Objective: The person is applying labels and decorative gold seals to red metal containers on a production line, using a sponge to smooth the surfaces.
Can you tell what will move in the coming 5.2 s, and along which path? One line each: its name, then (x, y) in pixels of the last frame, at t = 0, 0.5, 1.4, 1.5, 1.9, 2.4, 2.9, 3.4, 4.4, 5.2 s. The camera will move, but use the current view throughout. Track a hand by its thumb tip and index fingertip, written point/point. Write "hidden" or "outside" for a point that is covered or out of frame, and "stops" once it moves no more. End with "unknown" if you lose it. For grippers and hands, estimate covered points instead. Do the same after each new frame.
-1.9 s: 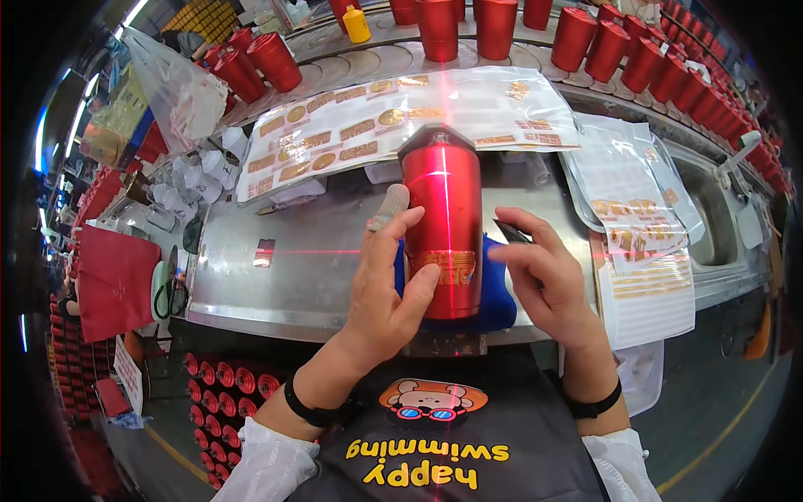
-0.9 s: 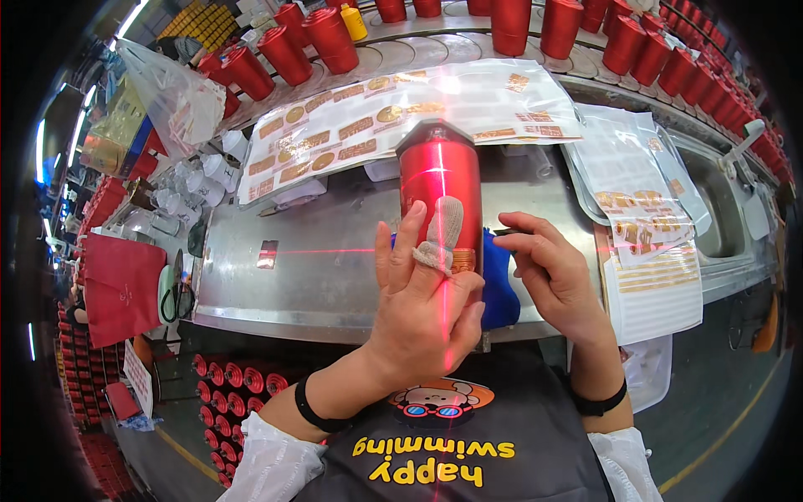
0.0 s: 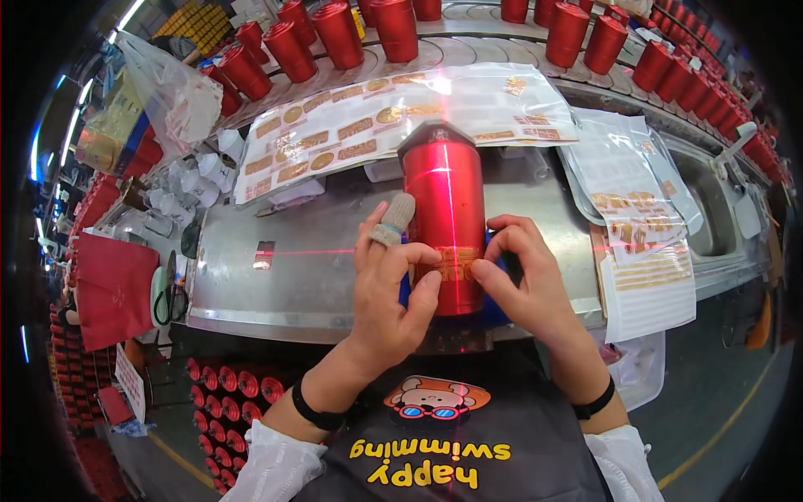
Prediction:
dark green scraper: (506, 251) (503, 241) hidden hidden hidden hidden hidden hidden hidden (511, 281)
left hand: (430, 276)/(432, 258) (432, 275)/(434, 257) (437, 254)/(403, 203) (441, 255)/(404, 205) (433, 253)/(405, 206) (458, 259)/(404, 205) (430, 255)/(405, 204) (435, 276)/(407, 208) (429, 256)/(412, 205) (446, 291)/(395, 206)
right hand: (487, 272)/(494, 260) (493, 284)/(486, 265) (474, 270)/(492, 266) (474, 269)/(493, 265) (474, 264)/(492, 264) (488, 257)/(493, 258) (468, 269)/(498, 257) (480, 258)/(498, 255) (493, 255)/(503, 250) (516, 264)/(505, 247)

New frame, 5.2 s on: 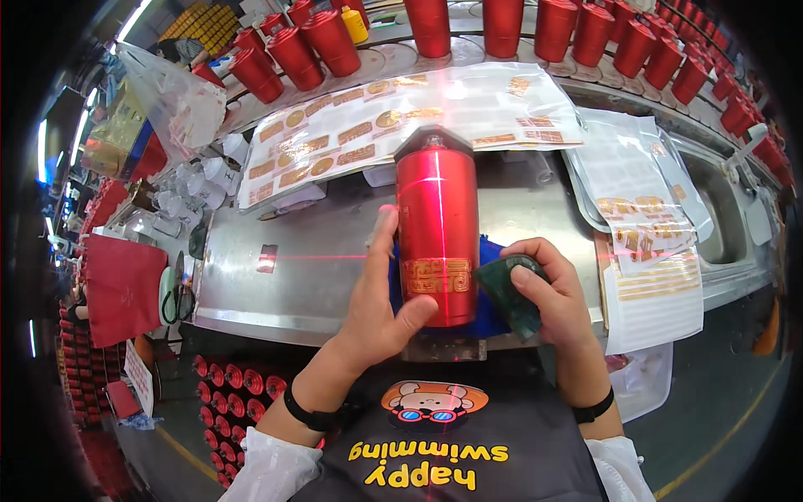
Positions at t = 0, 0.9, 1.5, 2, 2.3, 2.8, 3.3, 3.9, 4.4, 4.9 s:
dark green scraper: (508, 290) (503, 259) (503, 258) (504, 258) (504, 259) (504, 259) (487, 270) (509, 272) (491, 308) (467, 282)
left hand: (437, 302)/(390, 213) (449, 269)/(462, 254) (418, 262)/(406, 218) (422, 262)/(405, 218) (429, 266)/(404, 217) (440, 273)/(402, 217) (440, 271)/(402, 214) (452, 308)/(472, 273) (436, 316)/(413, 270) (438, 319)/(408, 290)
right hand: (513, 273)/(503, 255) (486, 282)/(488, 263) (477, 269)/(488, 272) (477, 269)/(487, 273) (475, 269)/(488, 273) (477, 271)/(488, 272) (490, 255)/(494, 228) (510, 257)/(512, 243) (480, 318)/(471, 288) (474, 272)/(474, 254)

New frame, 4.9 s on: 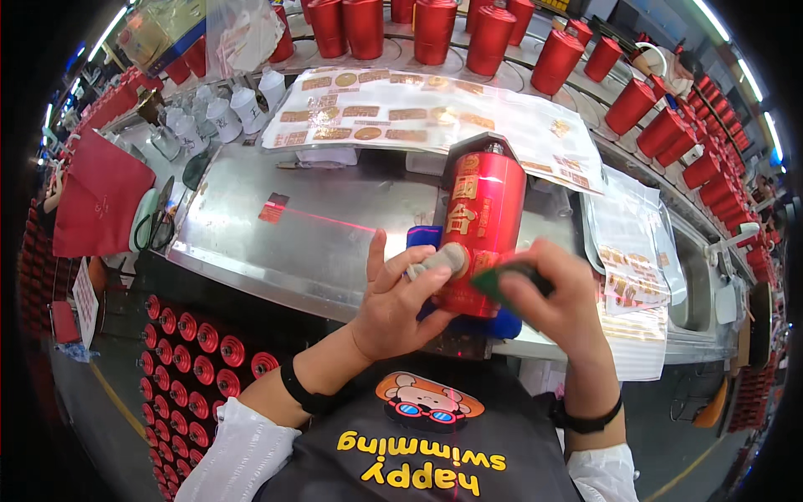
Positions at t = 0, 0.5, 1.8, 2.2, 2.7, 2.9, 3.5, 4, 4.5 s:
dark green scraper: (504, 281) (529, 269) (508, 249) (484, 298) (530, 286) (546, 246) (490, 335) (527, 309) (523, 315)
left hand: (452, 312)/(447, 274) (453, 313)/(478, 296) (470, 311)/(438, 213) (472, 315)/(443, 219) (476, 311)/(452, 216) (473, 310)/(451, 214) (465, 314)/(439, 218) (456, 325)/(439, 240) (465, 318)/(446, 234)
right hand: (513, 273)/(517, 257) (531, 254)/(532, 250) (517, 240)/(523, 224) (505, 295)/(500, 270) (518, 288)/(522, 269) (531, 262)/(536, 246) (504, 346)/(500, 327) (531, 295)/(529, 291) (525, 305)/(523, 294)

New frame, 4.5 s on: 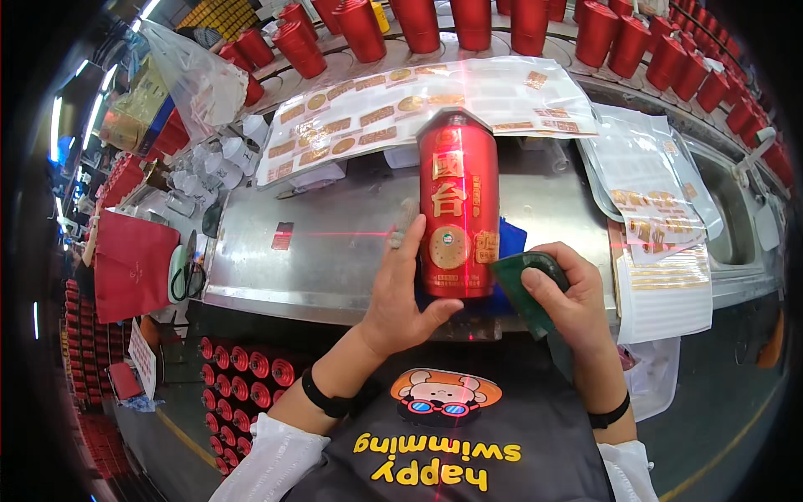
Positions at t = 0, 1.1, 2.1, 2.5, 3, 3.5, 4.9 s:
dark green scraper: (526, 286) (520, 288) (517, 293) (522, 294) (523, 295) (493, 288) (505, 193)
left hand: (462, 302)/(423, 222) (447, 264)/(460, 256) (457, 304)/(461, 262) (472, 315)/(485, 276) (462, 311)/(475, 277) (444, 299)/(451, 270) (457, 295)/(409, 223)
right hand: (524, 275)/(523, 264) (517, 278)/(516, 268) (514, 284)/(511, 274) (517, 286)/(514, 276) (521, 285)/(520, 277) (511, 305)/(501, 290) (488, 221)/(485, 206)

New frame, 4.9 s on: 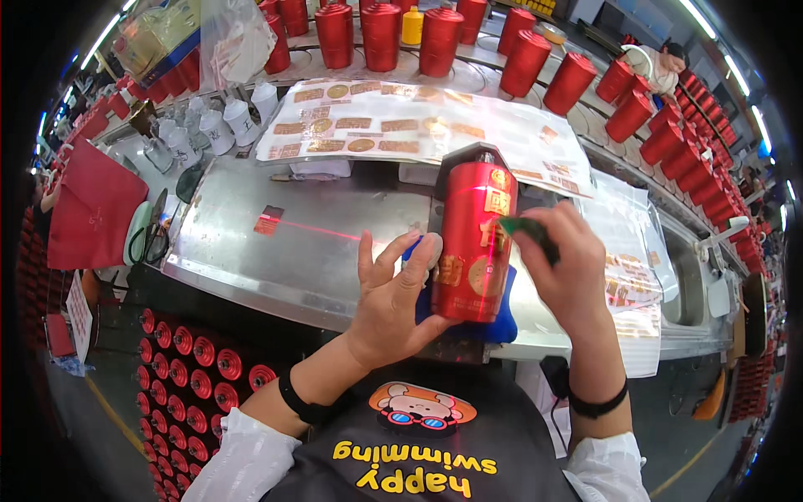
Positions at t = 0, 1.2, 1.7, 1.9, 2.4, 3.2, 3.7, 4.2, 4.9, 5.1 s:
red metal bottle with gold decals: (474, 235) (476, 236) (475, 235) (473, 233) (474, 239) (460, 234) (483, 244) (481, 253) (473, 237) (469, 235)
dark green scraper: (527, 235) (467, 301) (522, 299) (529, 298) (592, 324) (633, 343) hidden hidden hidden hidden
thin gold decal strip: hidden hidden hidden hidden hidden (607, 338) (606, 335) (481, 340) (462, 313) (457, 309)
left hand: (449, 317)/(426, 240) (473, 318)/(443, 230) (467, 320)/(434, 229) (461, 319)/(430, 230) (453, 328)/(428, 242) (439, 306)/(407, 231) (462, 321)/(460, 251) (469, 340)/(458, 320) (445, 302)/(431, 295) (434, 304)/(422, 282)
right hand: (505, 255)/(508, 242) (484, 333)/(468, 311) (520, 292)/(523, 281) (525, 293)/(531, 283) (589, 340)/(598, 320) (615, 348)/(616, 340) (614, 345)/(616, 348) (499, 337)/(508, 331) (480, 315)/(495, 313) (480, 313)/(496, 311)

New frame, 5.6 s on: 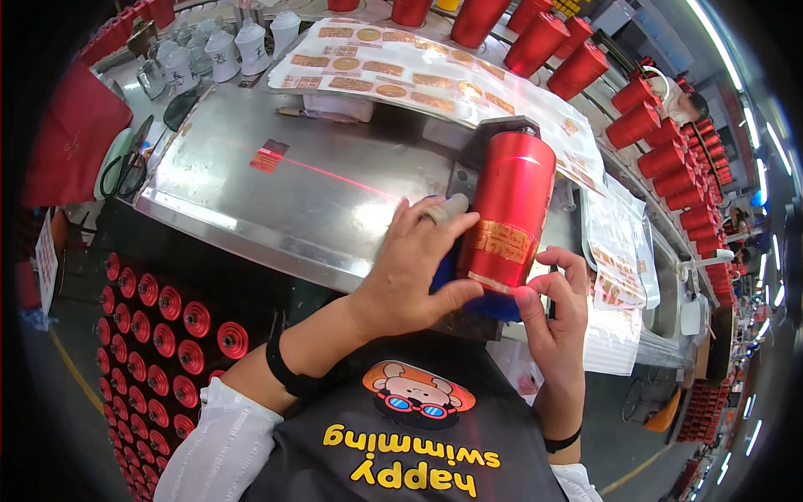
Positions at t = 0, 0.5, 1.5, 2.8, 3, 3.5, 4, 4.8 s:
red metal bottle with gold decals: (511, 210) (510, 206) (501, 197) (508, 202) (511, 202) (510, 205) stops
thin gold decal strip: (493, 284) (500, 283) (501, 276) (508, 284) (513, 288) (508, 291) (514, 296) (513, 296)
left hand: (476, 283)/(470, 216) (478, 268)/(459, 207) (482, 264)/(456, 194) (463, 297)/(483, 297) (474, 310)/(492, 309) stops
right hand: (515, 291)/(528, 295) (525, 288)/(534, 293) (523, 280)/(532, 284) (530, 297)/(533, 299) (530, 302)/(534, 303) (530, 304)/(535, 304) (536, 308)/(539, 312) (534, 303)/(536, 306)

